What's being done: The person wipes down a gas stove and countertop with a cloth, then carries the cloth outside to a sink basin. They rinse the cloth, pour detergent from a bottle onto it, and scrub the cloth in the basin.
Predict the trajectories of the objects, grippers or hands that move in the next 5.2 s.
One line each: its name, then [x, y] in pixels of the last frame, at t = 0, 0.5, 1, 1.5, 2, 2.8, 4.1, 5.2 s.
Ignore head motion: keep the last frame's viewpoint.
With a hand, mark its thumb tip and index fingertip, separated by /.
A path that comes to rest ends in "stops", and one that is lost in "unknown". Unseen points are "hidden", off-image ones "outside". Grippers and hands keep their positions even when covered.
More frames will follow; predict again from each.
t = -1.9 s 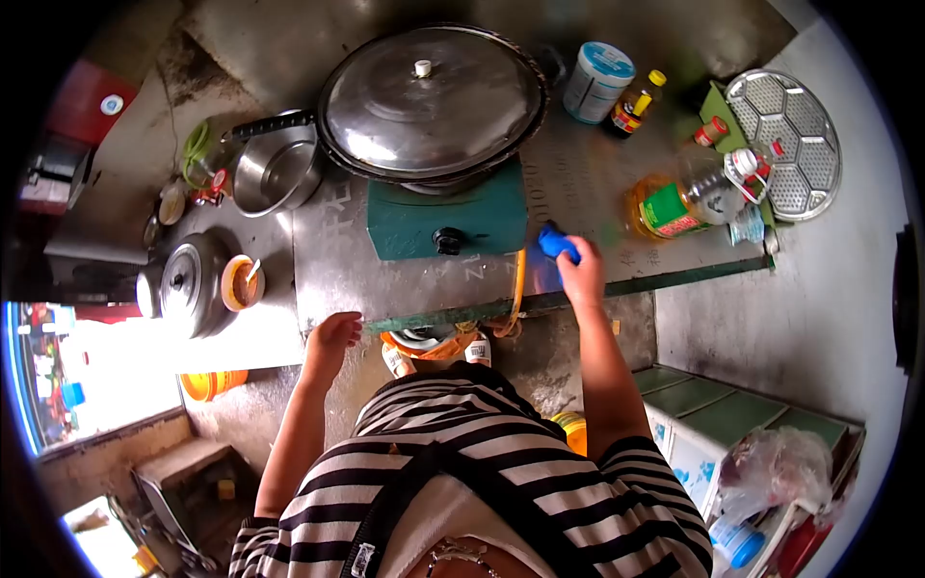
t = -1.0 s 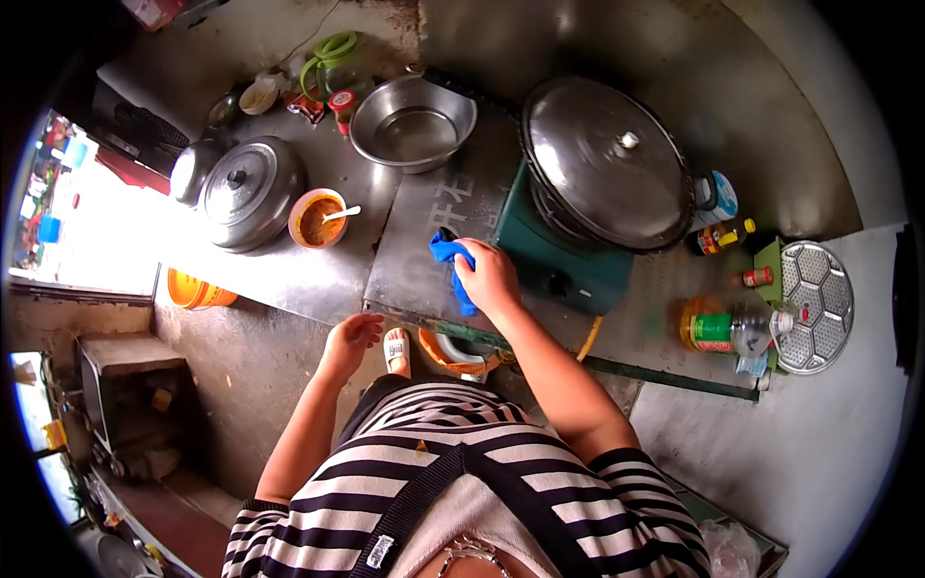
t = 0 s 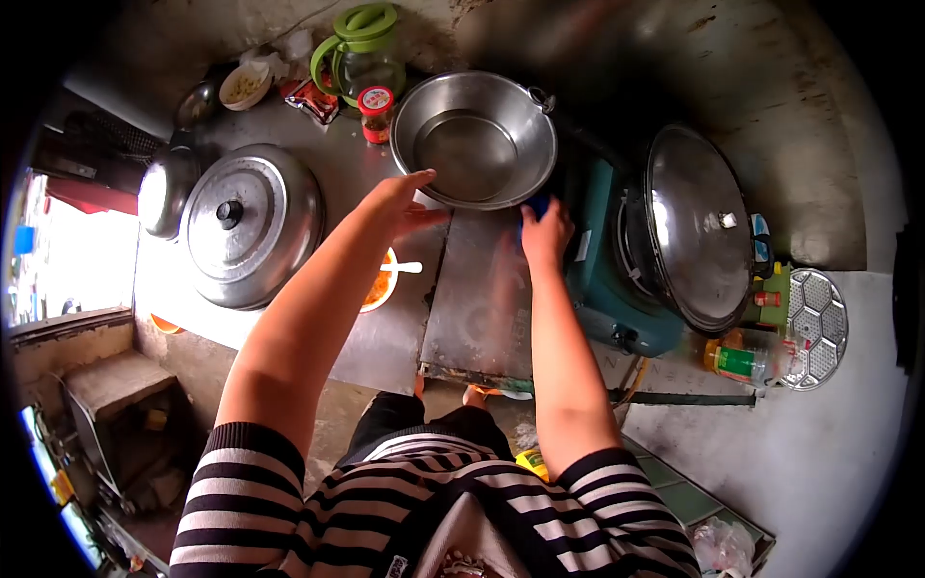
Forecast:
blue cloth: [533, 211] [505, 208] [475, 205] [430, 218] [444, 244] [502, 296] [596, 385] [464, 253]
steel basin: [473, 142] [484, 130] [485, 118] [481, 121] [480, 129] [475, 140] stops
bowl of orange sauce with white spoon: [377, 279] [377, 279] [377, 279] [377, 279] [377, 279] [377, 279] [377, 279] [356, 271]
left hand: [428, 173]/[422, 194] [437, 162]/[453, 174] [434, 151]/[445, 162] [422, 148]/[432, 163] [427, 160]/[437, 175] [445, 169]/[448, 186] [401, 451]/[401, 436] [357, 303]/[358, 283]
right hand: [532, 209]/[547, 192] [502, 203]/[500, 190] [475, 191]/[475, 190] [441, 204]/[431, 196] [465, 234]/[442, 237] [530, 313]/[512, 295] [589, 387]/[597, 374] [466, 247]/[466, 223]

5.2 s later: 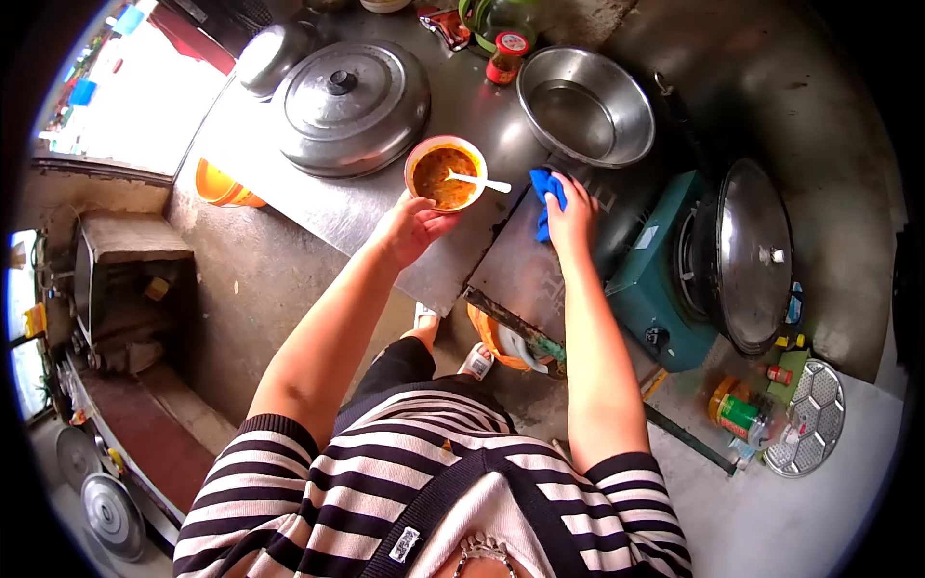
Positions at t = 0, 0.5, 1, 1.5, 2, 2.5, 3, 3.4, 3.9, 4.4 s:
blue cloth: [545, 199] [460, 231] [392, 280] [609, 216] [622, 257] [638, 316] [650, 380] [646, 368] [701, 389] [724, 369]
bowl of orange sauce with white spoon: [445, 173] [373, 203] [344, 232] [447, 177] [464, 159] stops
left hand: [433, 203]/[437, 191] [347, 228]/[356, 211] [316, 256]/[327, 239] [425, 192]/[437, 180] [441, 178]/[450, 164] [426, 208]/[431, 212] [437, 288]/[443, 278] [478, 336]/[484, 323] [483, 365]/[482, 347] [481, 379]/[479, 359]
right hand: [549, 195]/[556, 173] [460, 221]/[460, 198] [398, 301]/[384, 283] [606, 234]/[615, 229] [634, 283]/[636, 259] [635, 336]/[654, 316] [646, 396]/[659, 390] [638, 382]/[646, 378] [686, 399]/[694, 385] [720, 379]/[733, 364]

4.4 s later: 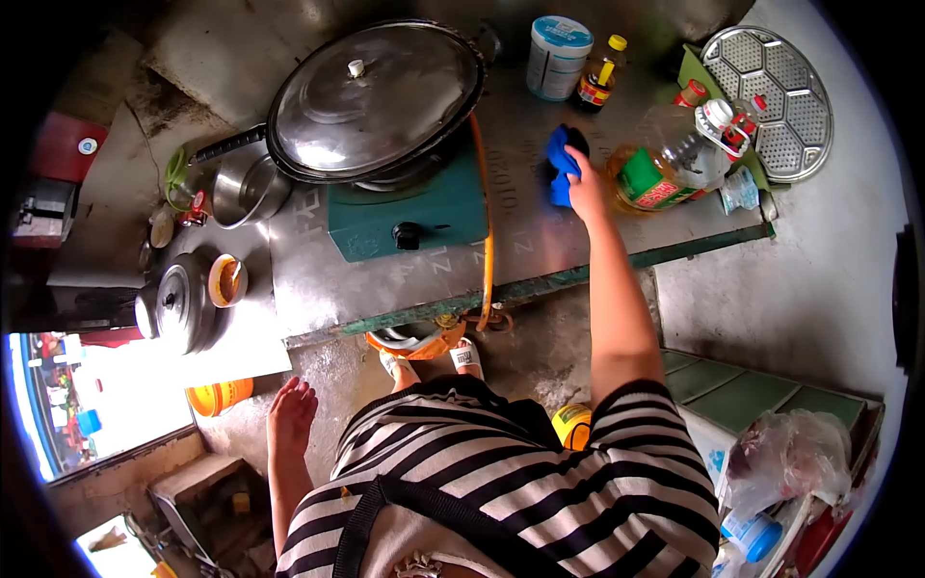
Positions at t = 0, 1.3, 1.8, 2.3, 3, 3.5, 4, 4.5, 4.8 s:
blue cloth: [562, 163] [509, 282] [449, 278] [427, 304] [463, 239] [346, 421] [334, 447] [430, 277] [468, 247]
left hand: [291, 390]/[294, 378] [315, 378]/[322, 369] [295, 440]/[299, 430] [296, 491]/[300, 482] [287, 485]/[290, 474] [309, 430]/[344, 417] [327, 446]/[336, 435] [315, 431]/[329, 412] [311, 440]/[322, 425]
right hand: [573, 176]/[565, 149] [526, 306]/[513, 305] [464, 289]/[459, 269] [443, 299]/[441, 277] [453, 254]/[461, 231] [355, 401]/[342, 405] [363, 415]/[359, 391] [431, 274]/[445, 245] [458, 262]/[473, 237]

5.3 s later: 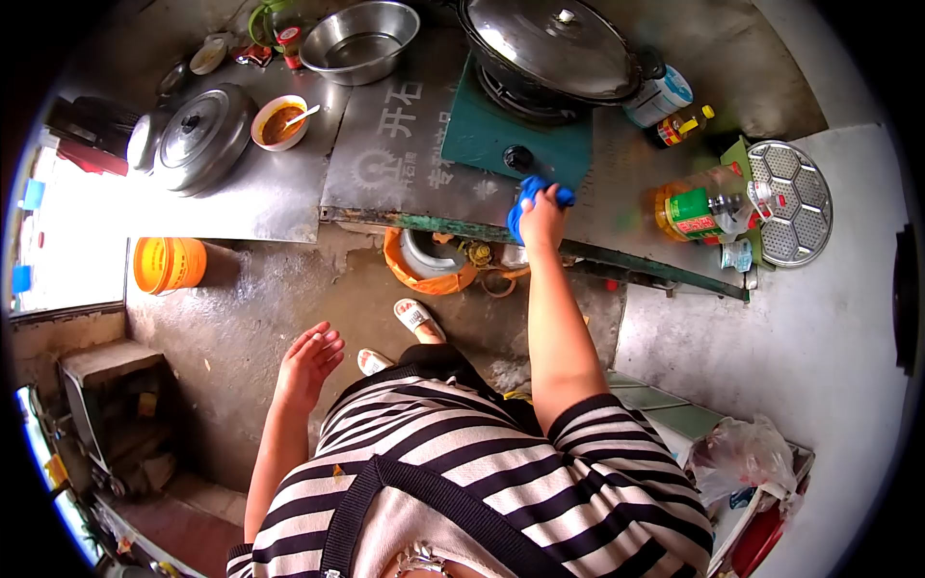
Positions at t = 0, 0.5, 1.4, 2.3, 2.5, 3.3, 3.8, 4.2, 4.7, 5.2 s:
blue cloth: [535, 202] [470, 134] [556, 142] [491, 132] [471, 157] [390, 186] [281, 389] [308, 392] [313, 390] [314, 379]
left hand: [315, 337]/[325, 325] [307, 352]/[315, 341] [288, 359]/[296, 347] [296, 373]/[302, 363] [293, 372]/[300, 363] [282, 400]/[286, 388] [276, 378]/[298, 367] [297, 384]/[302, 378] [305, 384]/[306, 382] [306, 375]/[308, 368]
right hand: [526, 199]/[540, 184] [456, 150]/[463, 128] [570, 157]/[563, 140] [495, 144]/[487, 130] [472, 177]/[468, 162] [382, 194]/[382, 180] [283, 391]/[263, 365] [443, 237]/[451, 225] [418, 211]/[435, 191] [431, 244]/[444, 231]

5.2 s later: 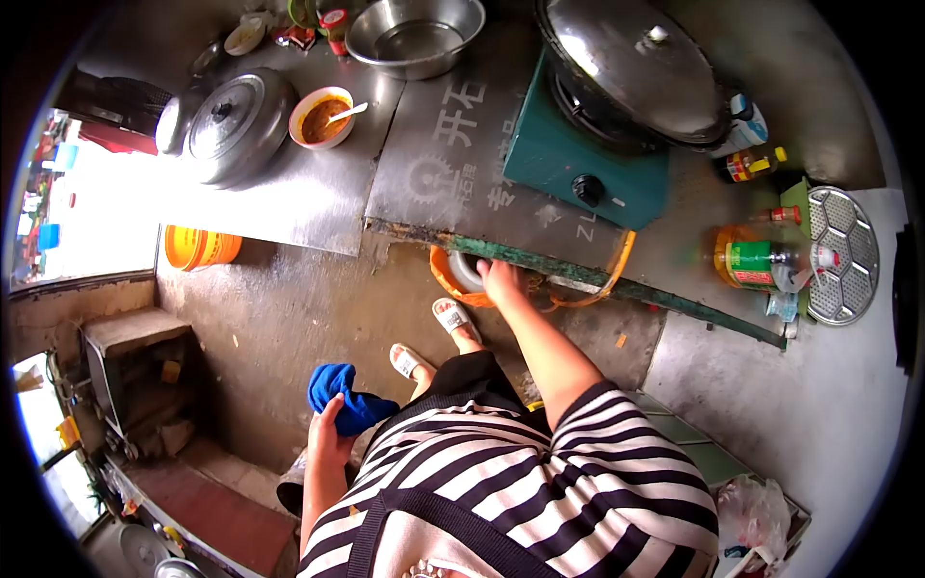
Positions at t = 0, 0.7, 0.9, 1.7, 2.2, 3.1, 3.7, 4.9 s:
blue cloth: [347, 399] [336, 369] [334, 370] [336, 321] [307, 329] [185, 367] [111, 369] [55, 258]
left hand: [339, 396]/[342, 386] [327, 364]/[330, 352] [322, 364]/[329, 353] [296, 313]/[332, 282] [274, 327]/[302, 295] [174, 386]/[182, 358] [105, 390]/[110, 377] [53, 275]/[54, 274]
right hand: [481, 262]/[496, 248] [585, 213]/[609, 207] [584, 214]/[607, 214] [584, 220]/[607, 220] [579, 216]/[600, 216] [199, 366]/[196, 349] [106, 331]/[106, 329] [57, 239]/[56, 233]

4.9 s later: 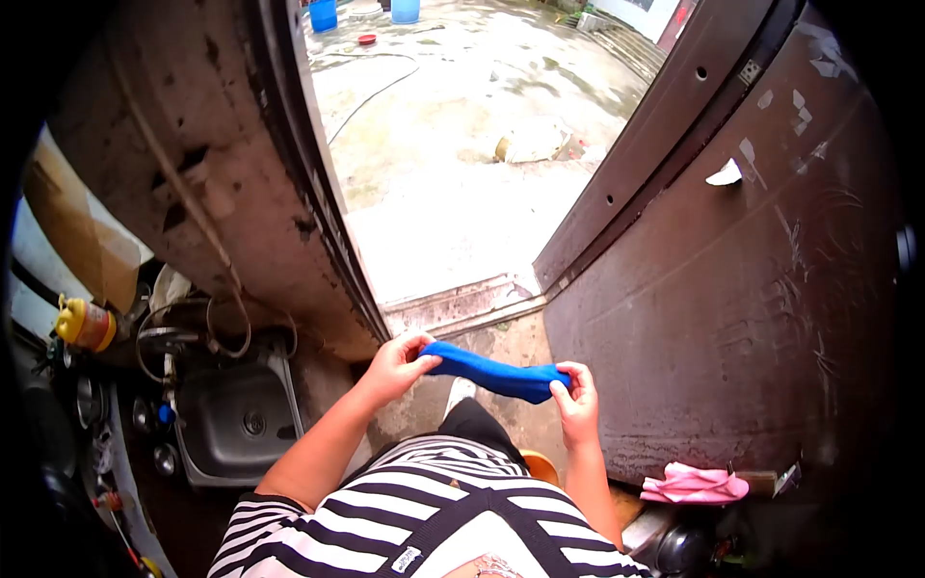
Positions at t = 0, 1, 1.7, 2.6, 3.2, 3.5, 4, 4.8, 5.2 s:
blue cloth: [494, 374] [485, 118] [418, 63] [389, 47] [372, 50] [360, 43] [355, 30] [337, 18] [333, 16]
left hand: [437, 360]/[436, 353] [461, 104]/[472, 110] [410, 54]/[421, 57] [383, 44]/[390, 43] [362, 48]/[367, 46] [352, 42]/[356, 41] [348, 28]/[352, 27] [333, 18]/[336, 16] [326, 15]/[329, 15]
right hand: [550, 384]/[559, 367] [524, 117]/[520, 116] [518, 98]/[515, 100] [454, 71]/[452, 73] [422, 61]/[421, 63] [402, 45]/[401, 46] [413, 44]/[412, 45] [371, 24]/[370, 26] [376, 26]/[377, 27]

